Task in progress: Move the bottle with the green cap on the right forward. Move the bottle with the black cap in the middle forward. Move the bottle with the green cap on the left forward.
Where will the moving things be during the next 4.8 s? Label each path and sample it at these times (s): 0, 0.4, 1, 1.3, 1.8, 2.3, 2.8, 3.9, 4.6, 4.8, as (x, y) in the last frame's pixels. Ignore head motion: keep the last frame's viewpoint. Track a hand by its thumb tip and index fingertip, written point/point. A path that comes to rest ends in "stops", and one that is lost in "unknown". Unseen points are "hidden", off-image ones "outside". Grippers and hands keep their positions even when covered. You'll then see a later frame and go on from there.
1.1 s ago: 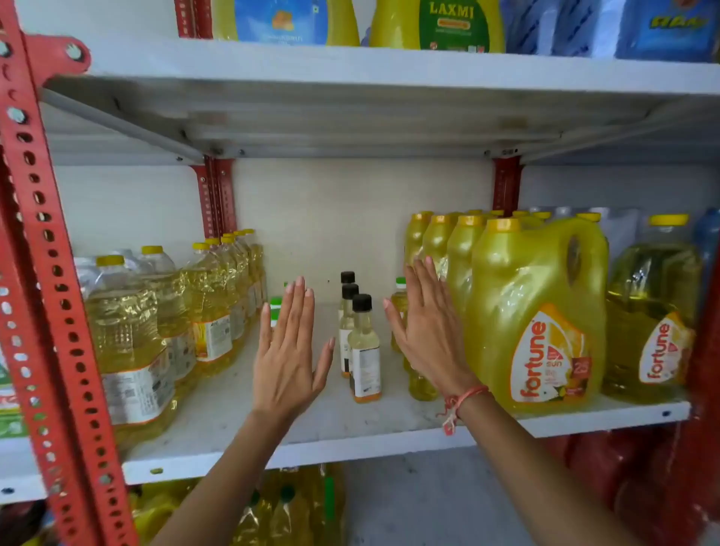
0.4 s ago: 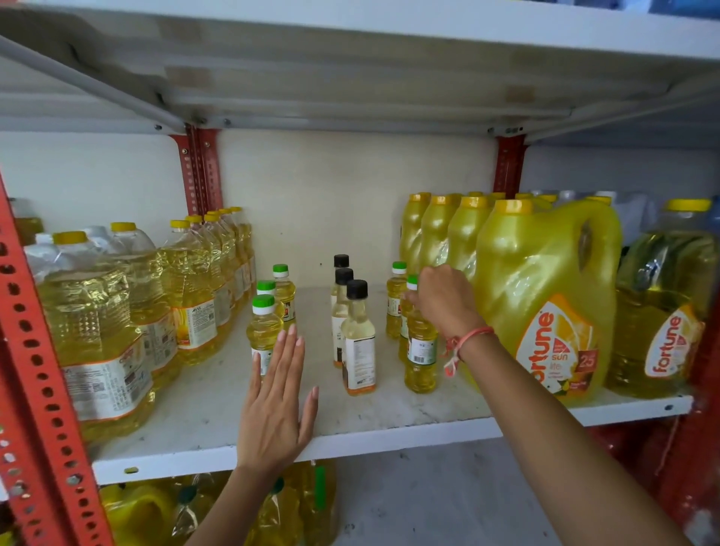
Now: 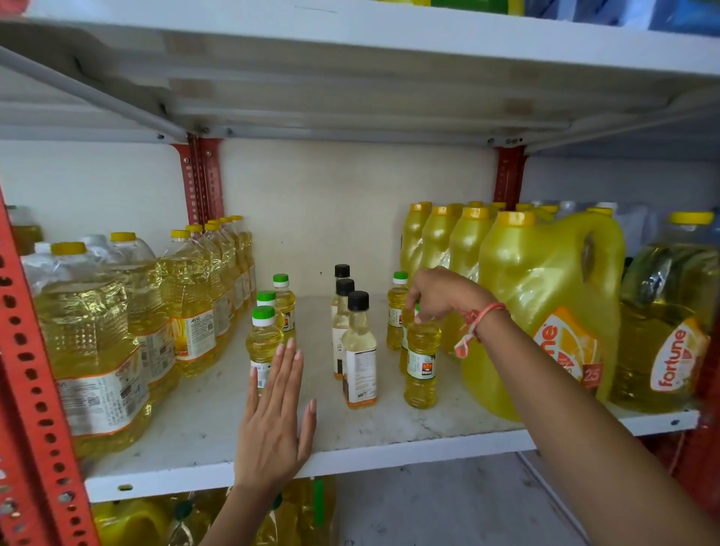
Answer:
small green-capped oil bottle: (422, 360) (426, 363) (446, 383) stops
black-capped bottle with white label: (359, 351) (359, 351) (359, 351) (359, 351) (359, 351) (345, 358) (347, 362) (358, 383) stops
left hand: (314, 391)/(297, 349) (313, 390)/(295, 347) (312, 392)/(296, 351) (314, 405)/(298, 360) (268, 405)/(244, 352) (260, 409)/(233, 358) (262, 406)/(237, 357) (217, 396)/(193, 352) stops
right hand: (415, 321)/(414, 305) (422, 338)/(423, 318) (444, 349)/(443, 329) (445, 346)/(446, 324) (341, 303)/(375, 287) (346, 316)/(343, 303) (343, 334)/(350, 310) (327, 345)/(353, 312) (257, 328)/(272, 324) (232, 323)/(262, 317)

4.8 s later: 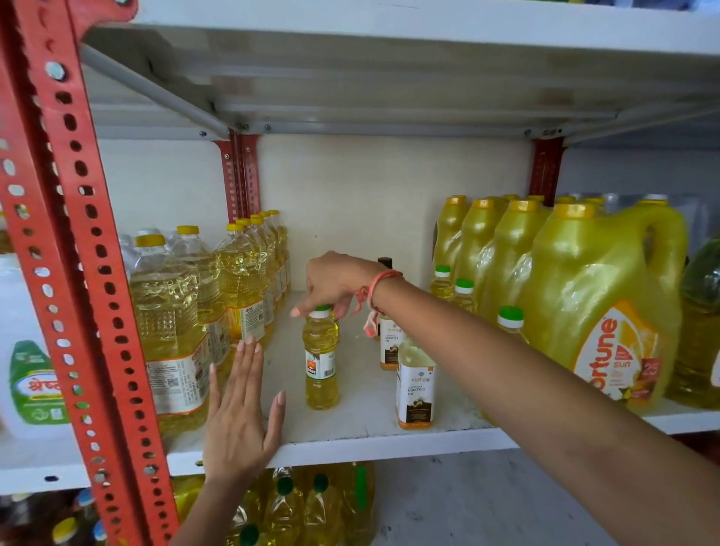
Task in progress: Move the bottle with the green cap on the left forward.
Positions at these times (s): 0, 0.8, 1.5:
small green-capped oil bottle: (321, 357) (319, 378) (316, 384)
left hand: (282, 386)/(259, 344) (280, 386)/(257, 344) (270, 359)/(250, 320)
right hand: (295, 313)/(320, 307) (308, 334)/(312, 321) (301, 324)/(309, 304)

